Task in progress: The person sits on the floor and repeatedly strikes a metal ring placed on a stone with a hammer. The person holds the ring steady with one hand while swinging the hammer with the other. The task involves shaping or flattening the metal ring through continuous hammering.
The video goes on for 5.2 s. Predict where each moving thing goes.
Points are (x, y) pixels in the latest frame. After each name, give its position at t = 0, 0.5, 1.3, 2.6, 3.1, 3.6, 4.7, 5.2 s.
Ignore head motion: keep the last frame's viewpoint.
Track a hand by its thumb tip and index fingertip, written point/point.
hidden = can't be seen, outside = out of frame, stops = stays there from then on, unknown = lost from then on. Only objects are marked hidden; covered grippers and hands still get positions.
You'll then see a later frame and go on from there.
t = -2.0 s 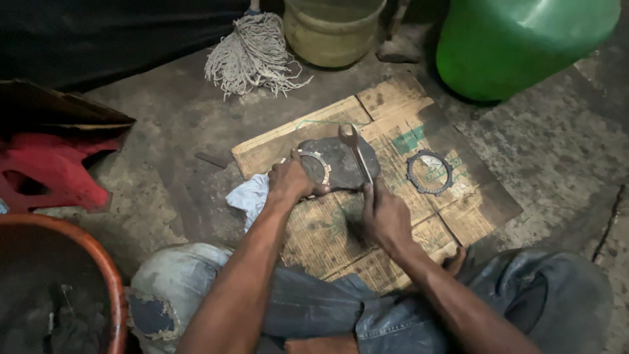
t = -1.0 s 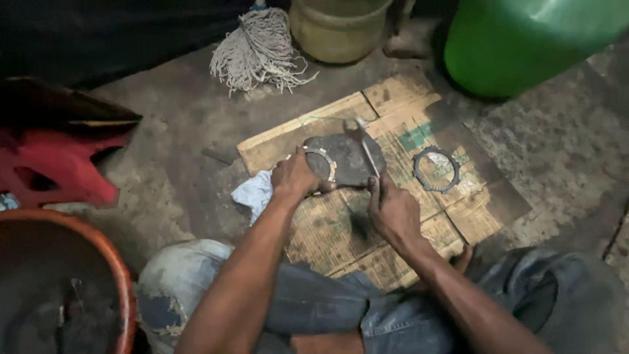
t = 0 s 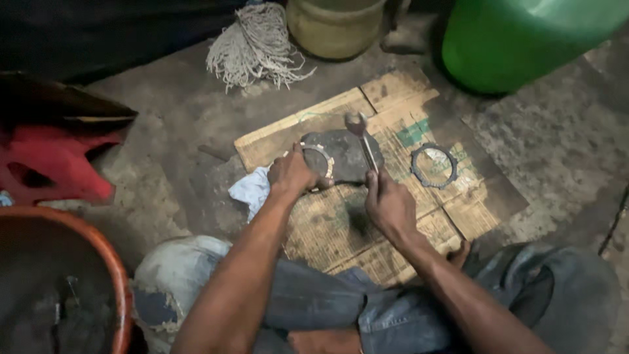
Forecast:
steel open-ended wrench: (369, 150) (351, 172) (362, 173) (361, 163) (360, 172) (378, 155) (387, 147) (360, 168)
silver toothed metal ring: (312, 167) (312, 168) (311, 168) (312, 165) (319, 149) (318, 151) stops
left hand: (327, 186)/(293, 146) (332, 187)/(292, 139) (327, 188)/(295, 142) (322, 189)/(291, 135) (333, 169)/(282, 129) (325, 173)/(300, 142) (321, 172)/(292, 137) (319, 172)/(288, 136)
right hand: (372, 177)/(374, 183) (360, 190)/(367, 195) (365, 188)/(371, 190) (371, 184)/(372, 180) (369, 192)/(374, 191) (383, 178)/(383, 177) (387, 170)/(385, 174) (375, 189)/(381, 186)

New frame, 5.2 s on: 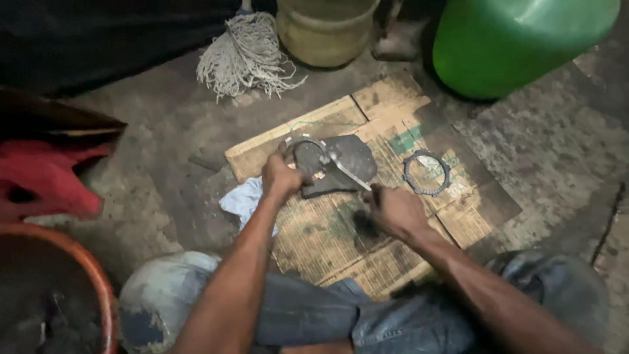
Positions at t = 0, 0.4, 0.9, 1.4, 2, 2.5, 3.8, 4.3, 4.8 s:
steel open-ended wrench: (352, 176) (357, 169) (367, 150) (348, 184) (369, 163) (356, 168) (354, 164) (339, 183) (347, 171)
right hand: (367, 197)/(373, 194) (368, 188)/(374, 193) (374, 178)/(373, 181) (356, 204)/(365, 206) (363, 194)/(368, 187) (362, 196)/(369, 191) (357, 197)/(362, 198) (354, 209)/(357, 200) (353, 198)/(359, 197)

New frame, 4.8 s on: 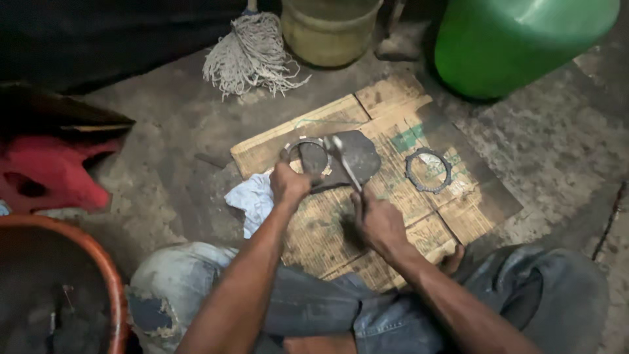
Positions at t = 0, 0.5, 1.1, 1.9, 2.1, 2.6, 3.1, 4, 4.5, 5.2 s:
steel open-ended wrench: (350, 172) (354, 174) (350, 184) (352, 176) (355, 177) (360, 167) (378, 141) (377, 156) (353, 179) (357, 174)
right hand: (355, 198)/(361, 197) (360, 197)/(367, 191) (361, 212)/(367, 198) (362, 200)/(370, 202) (359, 197)/(368, 201) (368, 190)/(375, 185) (384, 174)/(380, 174) (375, 186)/(379, 185) (362, 205)/(371, 201) (361, 192)/(366, 194)

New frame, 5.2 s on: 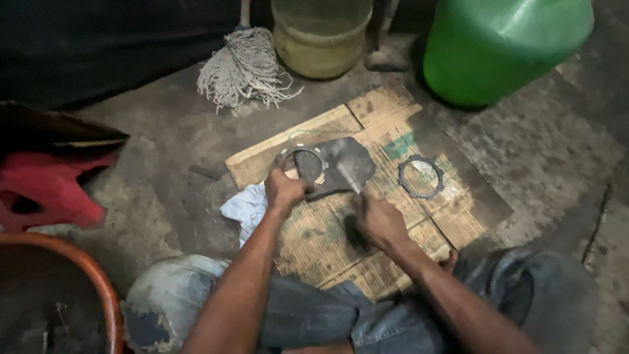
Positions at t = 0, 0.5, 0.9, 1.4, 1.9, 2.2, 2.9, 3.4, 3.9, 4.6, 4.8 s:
right hand: (355, 198)/(360, 200) (359, 196)/(363, 193) (358, 195)/(364, 194) (360, 193)/(363, 194) (353, 202)/(361, 202) (357, 213)/(358, 204) (357, 208)/(363, 207) (360, 196)/(365, 194) (354, 202)/(358, 202) (354, 199)/(363, 198) (359, 199)/(366, 203)

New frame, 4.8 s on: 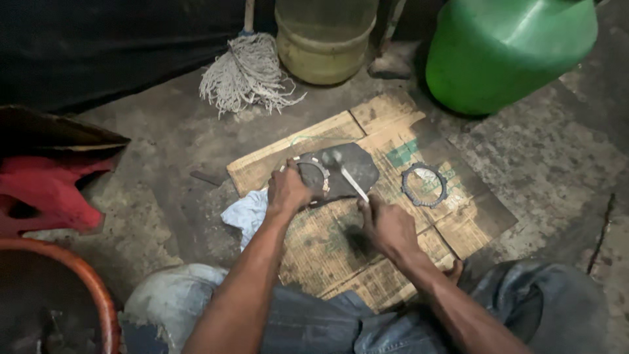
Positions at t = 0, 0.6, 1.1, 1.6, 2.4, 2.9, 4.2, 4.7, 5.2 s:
steel open-ended wrench: (353, 183) (346, 195) (359, 177) (344, 194) (353, 183) (342, 197) (344, 198) (355, 179) (346, 197)
right hand: (363, 205)/(370, 209) (354, 211)/(362, 214) (368, 198)/(369, 204) (353, 208)/(359, 214) (361, 202)/(367, 206) (352, 211)/(359, 218) (357, 214)/(361, 214) (366, 201)/(366, 199) (360, 217)/(365, 216)

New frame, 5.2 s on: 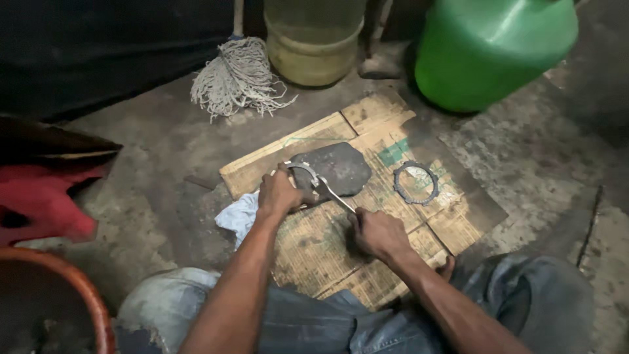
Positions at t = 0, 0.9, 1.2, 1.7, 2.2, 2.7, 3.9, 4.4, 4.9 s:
steel open-ended wrench: (338, 199) (349, 182) (352, 181) (340, 201) (348, 180) (337, 203) (345, 194) (341, 188) (336, 200)
right hand: (353, 218)/(358, 217) (361, 206)/(366, 209) (362, 206)/(367, 209) (354, 221)/(361, 221) (360, 205)/(369, 210) (351, 222)/(358, 220) (358, 213)/(363, 218) (353, 212)/(360, 215) (349, 215)/(357, 219)

